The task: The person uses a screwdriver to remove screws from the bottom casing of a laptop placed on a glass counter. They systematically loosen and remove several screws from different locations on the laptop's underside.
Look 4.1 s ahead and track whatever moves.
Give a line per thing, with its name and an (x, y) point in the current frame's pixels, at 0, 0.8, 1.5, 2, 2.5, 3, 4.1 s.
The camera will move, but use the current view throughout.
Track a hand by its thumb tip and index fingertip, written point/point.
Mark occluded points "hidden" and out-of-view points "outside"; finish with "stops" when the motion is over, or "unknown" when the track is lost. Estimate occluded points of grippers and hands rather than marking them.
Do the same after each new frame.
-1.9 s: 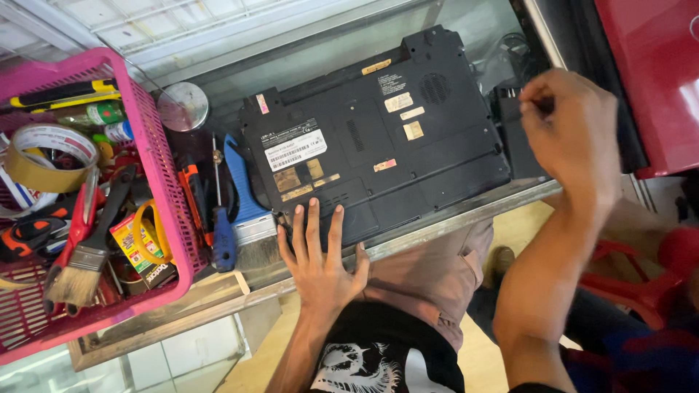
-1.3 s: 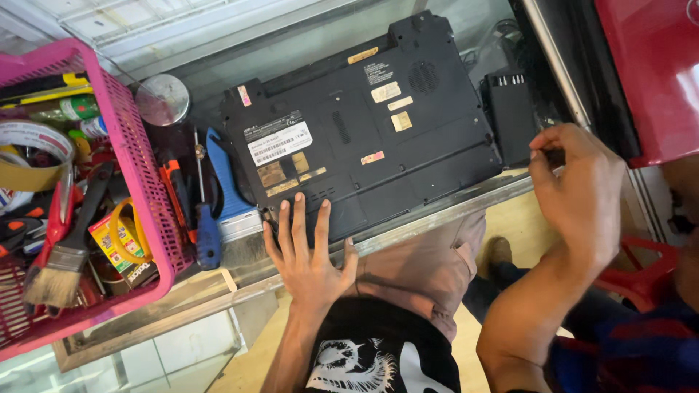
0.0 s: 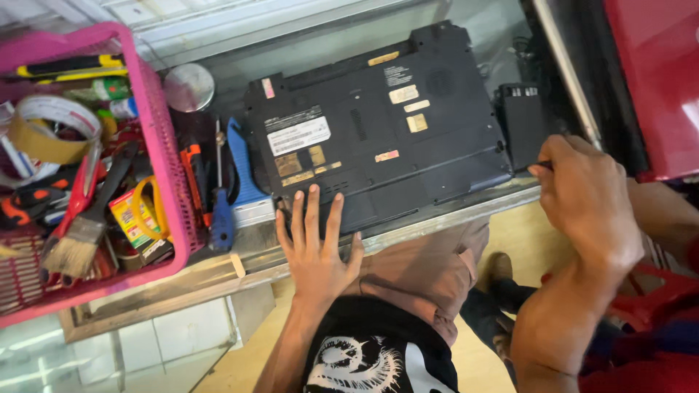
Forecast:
small black screwdriver: (537, 166) (538, 168) (538, 168) (535, 166) (544, 165) (533, 162) (260, 87)
right hand: (535, 168)/(547, 167) (539, 166)/(556, 173) (541, 159)/(561, 177) (545, 176)/(530, 164) (545, 167)/(541, 158) (523, 153)/(525, 149) (262, 91)/(259, 83)

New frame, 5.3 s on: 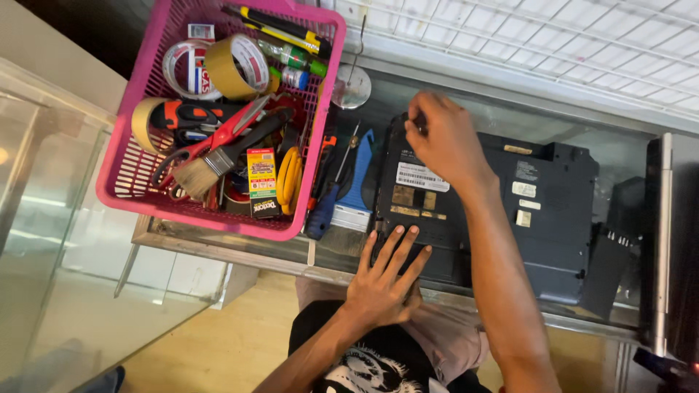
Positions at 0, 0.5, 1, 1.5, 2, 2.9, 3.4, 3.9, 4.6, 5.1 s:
small black screwdriver: (416, 121) hidden hidden hidden hidden hidden (446, 108) (445, 109) (447, 104) (441, 110)
right hand: (410, 124)/(414, 121) (400, 125)/(414, 119) (385, 123)/(430, 134) (416, 124)/(411, 113) (382, 122)/(409, 119) (413, 113)/(408, 110) (446, 109)/(448, 104) (443, 111)/(444, 107) (446, 103)/(445, 101) (437, 111)/(433, 110)

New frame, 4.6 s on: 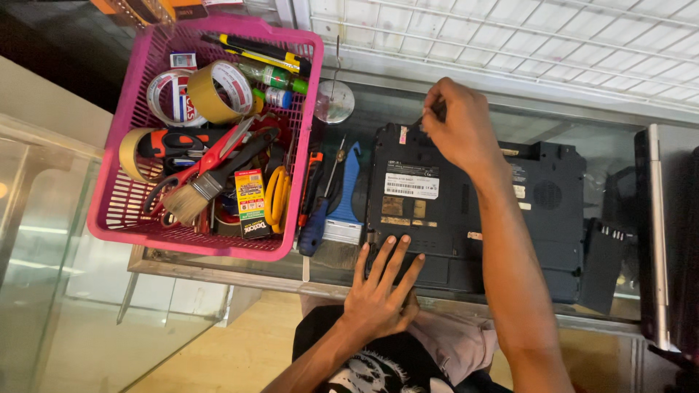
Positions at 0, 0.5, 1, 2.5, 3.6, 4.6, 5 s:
small black screwdriver: (429, 114) (424, 119) hidden hidden hidden (441, 111) (491, 183)
left hand: (410, 293)/(423, 255) (411, 291)/(422, 255) (410, 293)/(424, 255) (409, 298)/(420, 259) (378, 116)/(391, 112) (381, 148)/(383, 130) (398, 193)/(408, 178)
right hand: (428, 112)/(427, 111) (420, 121)/(416, 120) (417, 119)/(425, 123) (385, 103)/(410, 119) (387, 100)/(401, 94) (440, 115)/(442, 110) (489, 176)/(493, 174)

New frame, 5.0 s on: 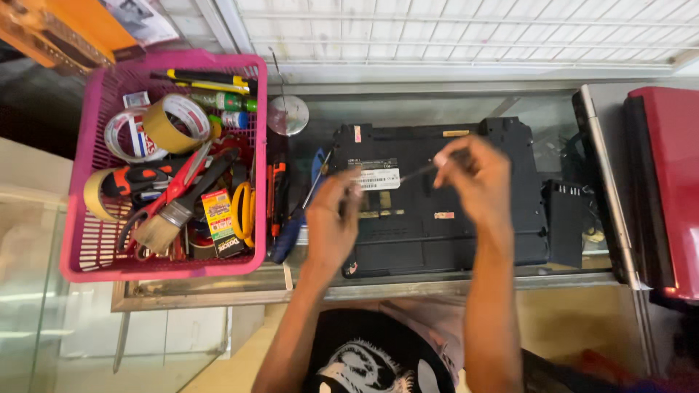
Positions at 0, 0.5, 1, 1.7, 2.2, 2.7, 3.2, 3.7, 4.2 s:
blue-handled screwdriver: (303, 212) (303, 212) (305, 211) (384, 216) (420, 234) (407, 258) (407, 258) (445, 258) (506, 262)
small black screwdriver: (439, 164) (308, 222) (299, 216) (288, 212) (282, 206) stops
left hand: (357, 190)/(363, 174) (297, 247)/(294, 235) (291, 250)/(286, 224) (305, 247)/(308, 225) (306, 244)/(312, 224) (313, 270)/(326, 250) (347, 284)/(343, 273) (361, 282)/(360, 278) (421, 266)/(432, 258)
right hand: (436, 157)/(439, 155) (320, 246)/(312, 231) (298, 255)/(301, 257) (389, 263)/(395, 237) (446, 233)/(449, 223) (432, 247)/(429, 239) (430, 248)/(427, 240) (478, 242)/(480, 236) (557, 234)/(559, 243)

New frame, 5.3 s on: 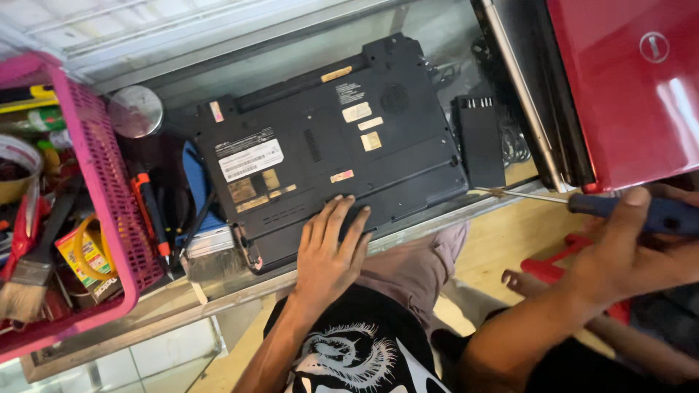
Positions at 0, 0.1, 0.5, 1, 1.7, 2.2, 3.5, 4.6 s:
blue-handled screwdriver: (584, 203) (573, 201) (566, 199) (562, 183) (570, 169) (576, 172) (542, 176) (539, 166)
left hand: (368, 230)/(366, 211) (368, 229)/(367, 211) (366, 230)/(367, 212) (366, 233)/(365, 212) (355, 241)/(363, 222) (351, 244)/(362, 225) (352, 253)/(363, 236) (366, 290)/(372, 281)
right hand: (644, 189)/(680, 195) (622, 180)/(668, 184) (618, 181)/(654, 192) (609, 151)/(640, 162) (613, 140)/(638, 146) (633, 142)/(633, 151) (549, 183)/(571, 152) (562, 172)/(559, 137)

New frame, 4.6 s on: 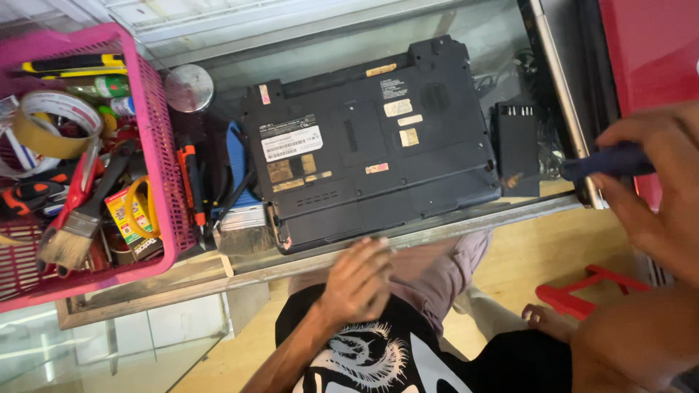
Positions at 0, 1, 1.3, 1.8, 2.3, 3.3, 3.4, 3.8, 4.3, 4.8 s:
blue-handled screwdriver: (584, 168) (557, 139) (581, 160) (598, 173) (607, 171) (461, 198) (454, 191) (441, 181) (439, 178) (553, 132)
left hand: (388, 279)/(395, 271) (540, 173)/(508, 169) (536, 198)/(529, 163) (332, 264)/(337, 258) (335, 252)/(339, 249) (386, 260)/(398, 262) (384, 256)/(394, 258) (356, 240)/(360, 238) (387, 237)/(383, 209) (262, 237)/(265, 223)
right hand: (608, 175)/(609, 139) (532, 181)/(556, 165) (536, 158)/(551, 162) (573, 170)/(585, 164) (591, 168)/(599, 161) (448, 215)/(438, 201) (440, 207)/(433, 193) (429, 197)/(424, 181) (427, 195)/(428, 182) (551, 153)/(550, 150)

